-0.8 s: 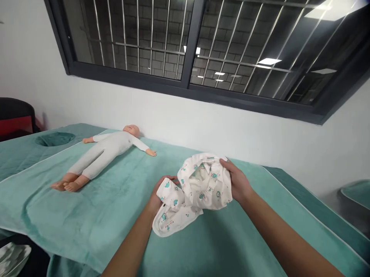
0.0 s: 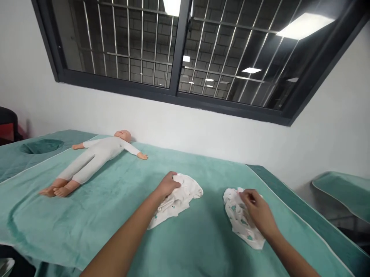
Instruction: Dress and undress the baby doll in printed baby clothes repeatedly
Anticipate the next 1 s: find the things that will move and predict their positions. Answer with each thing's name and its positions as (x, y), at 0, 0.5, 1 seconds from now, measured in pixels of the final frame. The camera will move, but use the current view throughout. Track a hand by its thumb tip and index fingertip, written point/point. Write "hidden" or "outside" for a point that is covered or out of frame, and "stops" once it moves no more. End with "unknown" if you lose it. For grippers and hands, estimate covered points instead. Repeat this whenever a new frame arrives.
white printed baby shirt: (176, 200) (191, 193) (182, 191)
white printed baby pants: (242, 218) (269, 221) (269, 221)
left hand: (183, 184)/(179, 174) (201, 179)/(205, 146) (151, 168)/(145, 147)
right hand: (240, 192)/(241, 195) (203, 180)/(201, 165) (216, 165)/(213, 162)

